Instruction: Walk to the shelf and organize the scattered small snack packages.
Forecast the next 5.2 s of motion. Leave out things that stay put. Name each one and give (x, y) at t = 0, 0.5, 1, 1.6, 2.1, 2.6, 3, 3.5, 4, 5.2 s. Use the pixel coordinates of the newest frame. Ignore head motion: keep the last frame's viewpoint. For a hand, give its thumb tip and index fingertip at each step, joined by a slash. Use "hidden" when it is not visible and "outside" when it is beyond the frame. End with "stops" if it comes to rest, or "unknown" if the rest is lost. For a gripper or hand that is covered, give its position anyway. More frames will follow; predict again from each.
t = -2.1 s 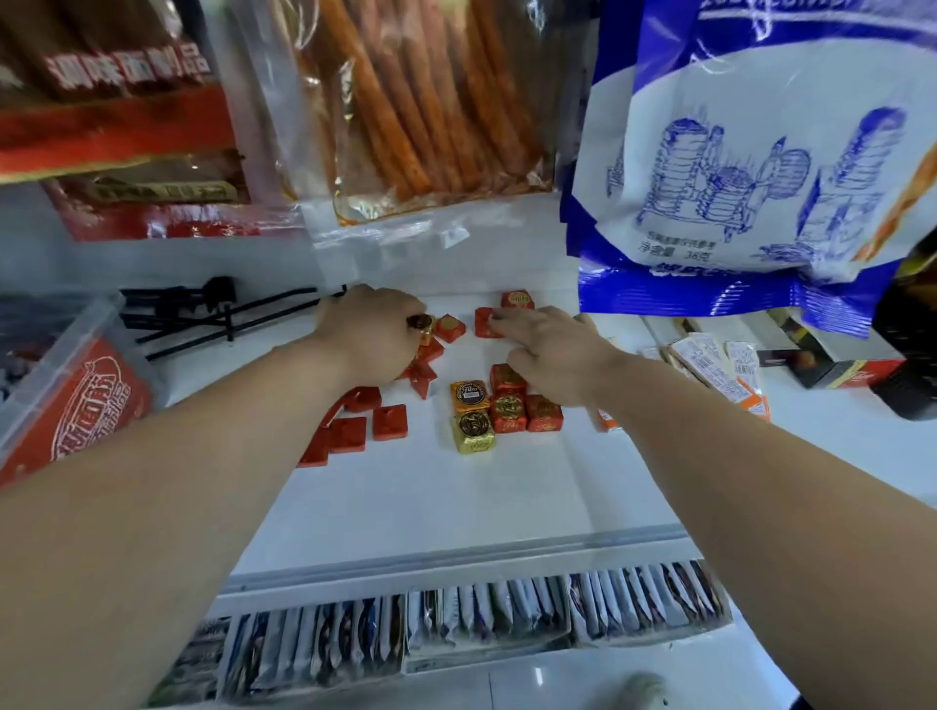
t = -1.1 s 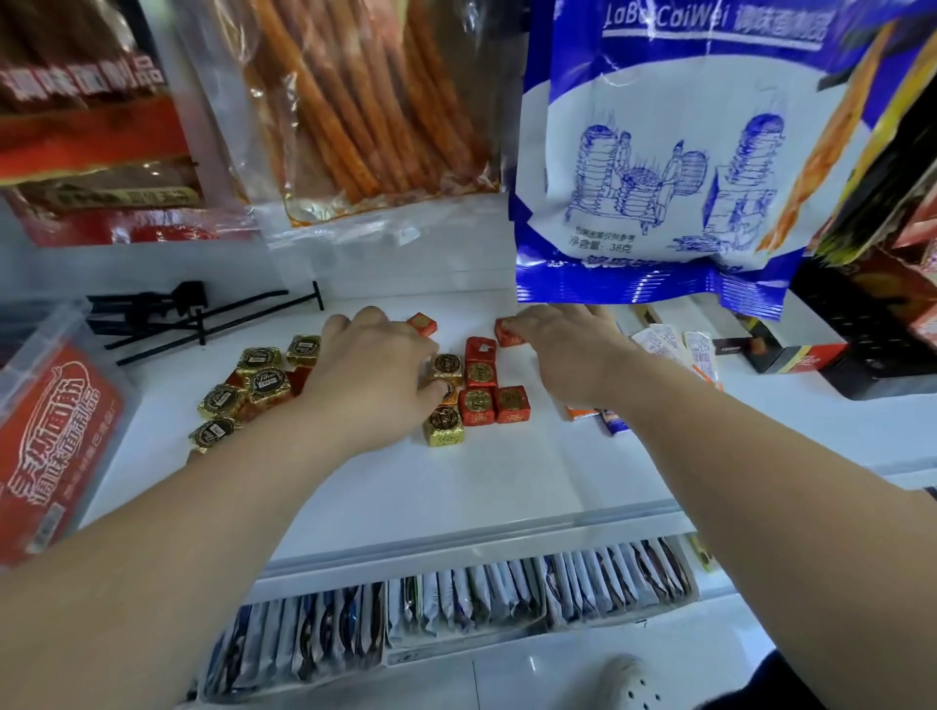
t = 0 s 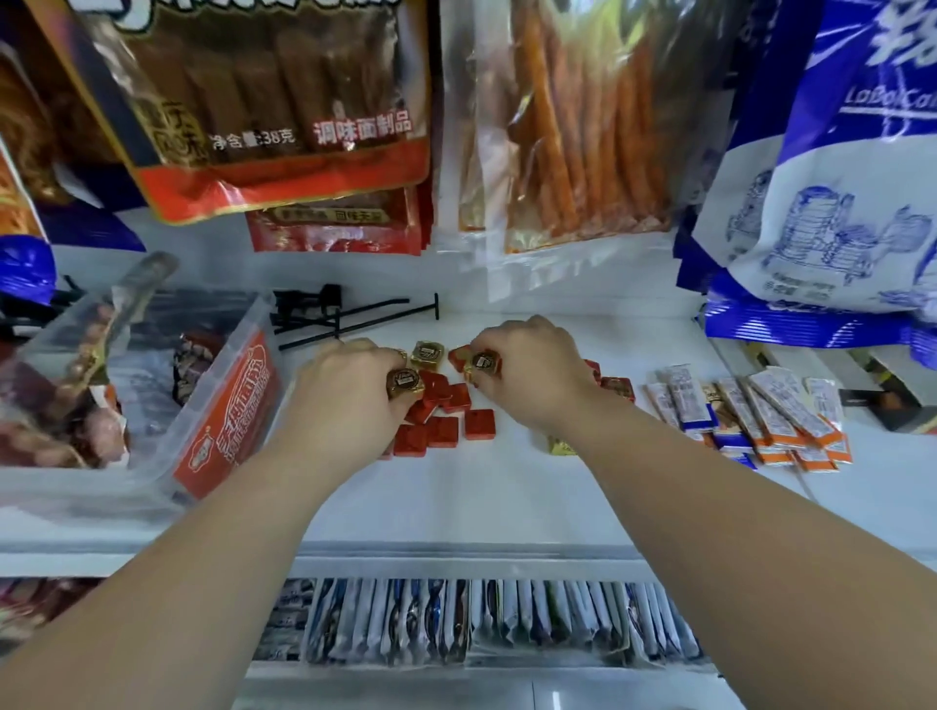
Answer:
gold wrapped chocolate: (403, 382) (530, 449) (578, 464) hidden hidden (576, 466) stops
gold wrapped chocolate: (485, 363) (615, 395) (626, 458) hidden hidden (616, 454) stops
gold wrapped chocolate: (360, 423) (360, 423) (360, 423) (363, 426) (360, 405) (538, 428) (590, 432) hidden hidden hidden
gold wrapped chocolate: (390, 360) (390, 360) (390, 360) (390, 360) (394, 347) (649, 408) (613, 391) hidden hidden hidden
left hand: (416, 387)/(404, 359) (543, 463)/(536, 429) (584, 494)/(566, 478) (393, 438)/(371, 414) (361, 405)/(375, 381) (542, 439)/(546, 405) (589, 448)/(595, 413) (367, 379)/(360, 352) (372, 396)/(366, 385) (491, 379)/(480, 360)
right hand: (472, 365)/(472, 346) (614, 413)/(610, 388) (635, 484)/(626, 464) (429, 383)/(429, 359) (390, 348)/(389, 336) (649, 418)/(655, 402) (617, 407)/(616, 388) (482, 374)/(474, 364) (426, 362)/(422, 354) (538, 346)/(532, 339)

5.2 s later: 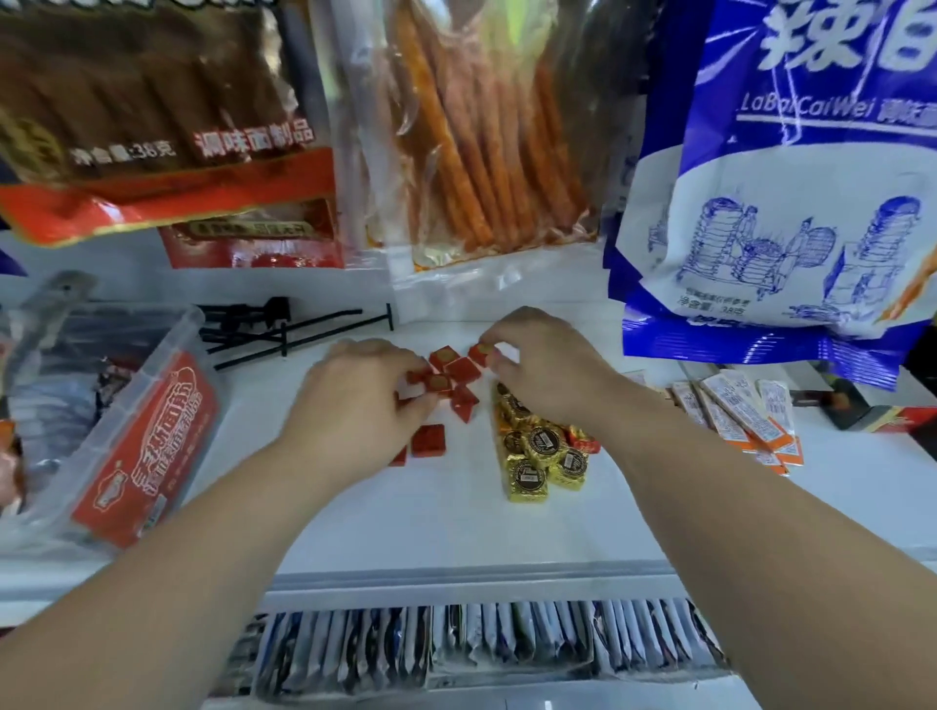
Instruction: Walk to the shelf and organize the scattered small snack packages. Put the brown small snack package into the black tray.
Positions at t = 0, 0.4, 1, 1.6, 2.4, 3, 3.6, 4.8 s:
brown and orange snack packets: hidden hidden hidden hidden hidden hidden (750, 424) (689, 435)
flat red square candies: (425, 417) (366, 424) (371, 423) (376, 424) (354, 419) stops
left hand: (437, 395)/(428, 374) (355, 496)/(334, 386) (340, 507)/(323, 387) (335, 507)/(325, 410) (557, 568)/(505, 441) (805, 534)/(781, 445) (727, 452)/(742, 403) (681, 410)/(693, 420)
right hand: (489, 357)/(485, 349) (473, 375)/(446, 353) (425, 372)/(411, 343) (436, 416)/(417, 416) (651, 500)/(641, 470) (844, 497)/(845, 463) (759, 457)/(760, 419) (760, 412)/(777, 402)

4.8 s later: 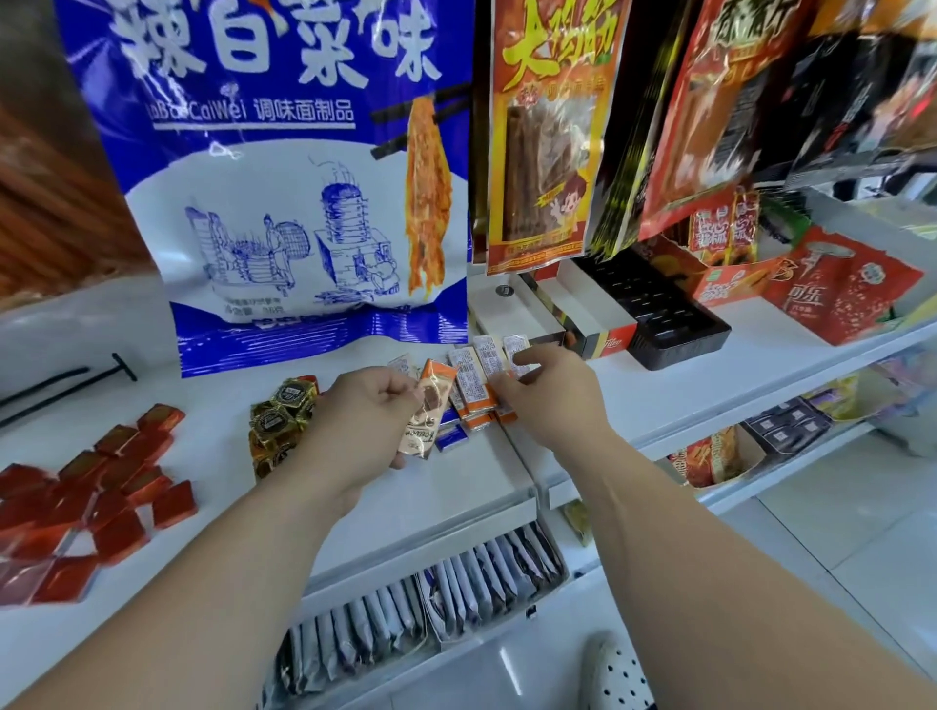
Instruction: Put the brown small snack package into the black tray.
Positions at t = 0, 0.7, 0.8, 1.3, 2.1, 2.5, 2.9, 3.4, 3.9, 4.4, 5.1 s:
black plastic tray: (656, 310) (656, 310) (656, 310) (656, 310) (656, 310) (656, 310) (656, 310) (656, 310) (663, 319) (678, 346) (685, 338)
brown and orange snack packets: (426, 408) (447, 385) (465, 388) (462, 406) (425, 389) (451, 370) (602, 348) (731, 356) (763, 359) (736, 374) (717, 381)
brown and orange snack packet: (471, 381) (515, 395) (511, 394) hidden hidden hidden hidden hidden hidden hidden hidden
brown and orange snack packet: hidden hidden hidden hidden (476, 382) (520, 398) hidden hidden hidden hidden hidden
left hand: (415, 387)/(426, 393) (435, 380)/(445, 372) (450, 386)/(462, 376) (464, 395)/(464, 379) (422, 381)/(421, 365) (443, 370)/(443, 357) (594, 347)/(598, 321) (683, 325)/(677, 315) (667, 385)/(670, 360) (678, 425)/(675, 372) (725, 402)/(694, 371)
right hand: (496, 367)/(515, 353) (526, 409)/(515, 384) (525, 398)/(519, 393) (482, 373)/(488, 384) (487, 387)/(491, 379) (554, 374)/(549, 373) (639, 318)/(627, 319) (768, 326)/(755, 331) (800, 332)/(786, 340) (772, 343)/(754, 378) (739, 355)/(741, 381)

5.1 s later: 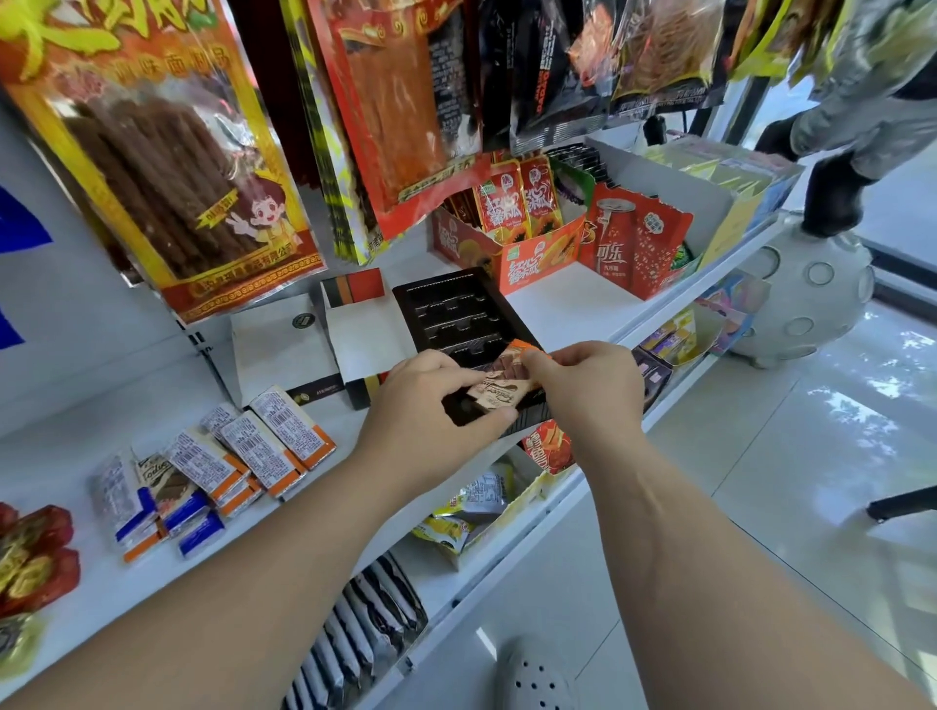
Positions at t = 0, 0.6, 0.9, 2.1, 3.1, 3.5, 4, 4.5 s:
brown and orange snack packets: (505, 379) (524, 368) (528, 376) (486, 400) stops
brown and orange snack packets: hidden (256, 447) (256, 447) (256, 447) (248, 473) (266, 463) (239, 462) (192, 471)
brown and orange snack packet: (291, 426) (291, 426) (291, 426) (291, 426) (309, 424) (308, 417) hidden hidden
brown and orange snack packet: hidden hidden hidden hidden (239, 419) (239, 419) (239, 419) (281, 423)
left hand: (510, 405)/(490, 369) (479, 396)/(491, 367) (477, 406)/(485, 401) (196, 511)/(190, 450) (228, 494)/(233, 467) (220, 469)/(237, 450) (196, 461)/(207, 427) (159, 465)/(170, 445)
right hand: (531, 341)/(540, 368) (570, 321)/(577, 335) (557, 339)/(576, 335) (277, 473)/(300, 418) (334, 419)/(333, 417) (336, 411)/(332, 407) (297, 421)/(271, 428) (295, 452)/(300, 413)

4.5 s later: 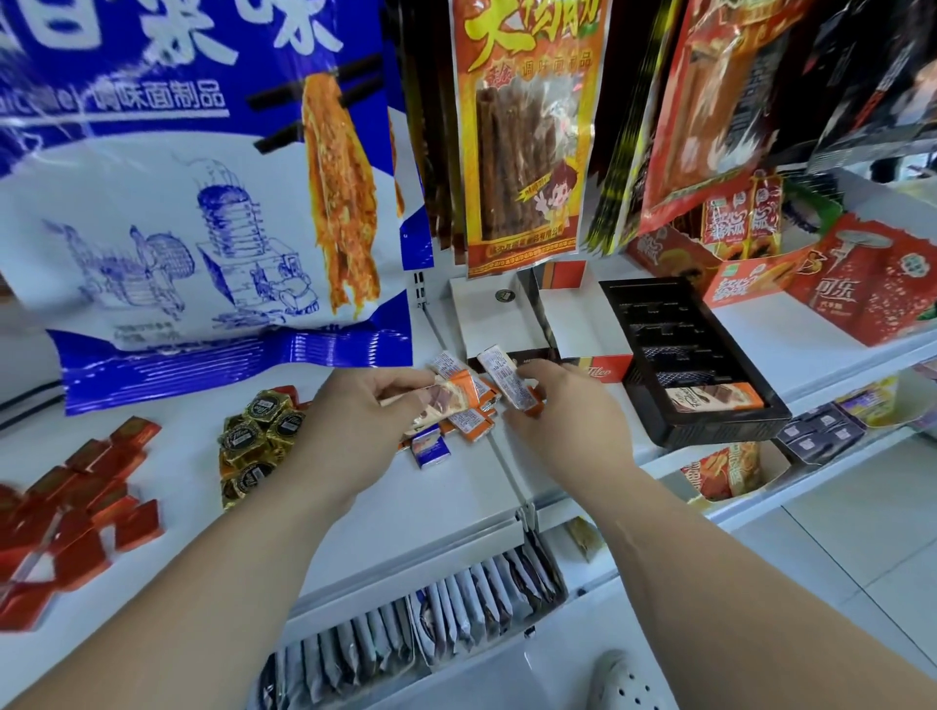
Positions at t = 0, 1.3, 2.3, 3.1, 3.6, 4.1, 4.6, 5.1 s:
black plastic tray: (691, 359) (691, 359) (692, 370) (694, 377) (690, 378) (685, 379) (674, 361) (693, 371)
brown and orange snack packets: (444, 400) (532, 391) (727, 366) (714, 381) (686, 382) (681, 386) (676, 380) (694, 382)
left hand: (427, 388)/(433, 374) (522, 397)/(520, 368) (662, 444)/(660, 419) (655, 450)/(662, 424) (652, 448)/(660, 419) (653, 446)/(661, 417) (652, 438)/(657, 403) (401, 433)/(391, 398)
right hand: (510, 407)/(516, 376) (572, 381)/(560, 365) (762, 342)/(754, 353) (748, 357)/(770, 357) (715, 363)/(730, 369) (723, 376)/(715, 373) (703, 358)/(703, 357) (494, 417)/(502, 371)

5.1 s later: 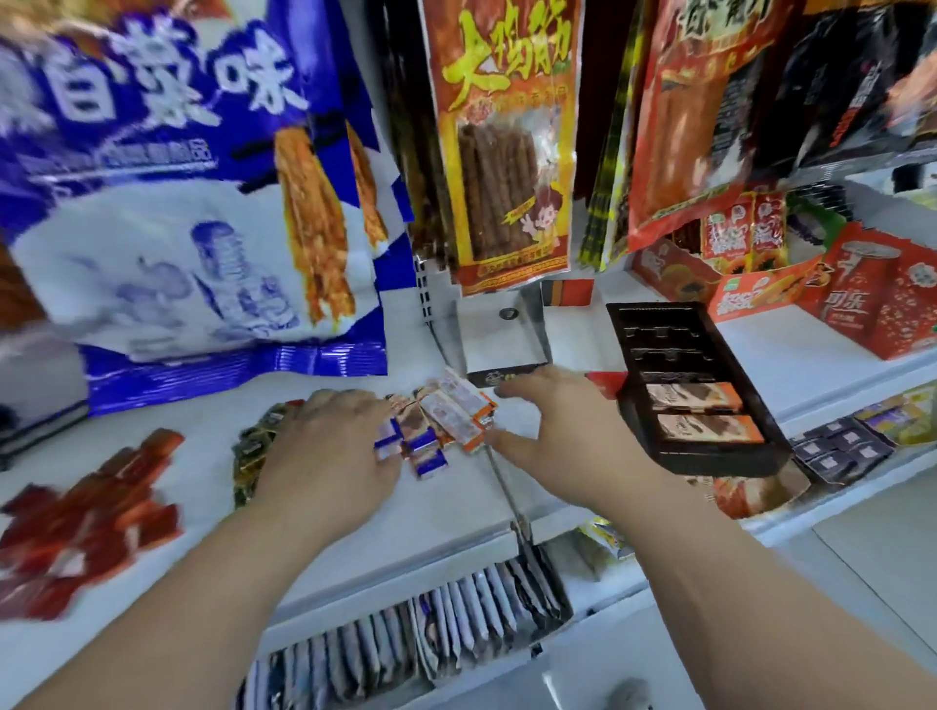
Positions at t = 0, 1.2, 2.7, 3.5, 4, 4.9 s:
brown and orange snack packets: (451, 417) (423, 415) (435, 432) (406, 413) (434, 402) (575, 406)
brown and orange snack packet: hidden hidden hidden (477, 410) (509, 413) hidden
left hand: (399, 444)/(392, 410) (412, 419)/(412, 424) (417, 410)/(437, 419) (403, 401)/(408, 397) (430, 401)/(433, 392) (568, 405)/(579, 401)
right hand: (487, 429)/(497, 385) (459, 393)/(461, 391) (467, 393)/(457, 396) (493, 431)/(491, 393) (531, 406)/(537, 406) (598, 384)/(587, 357)

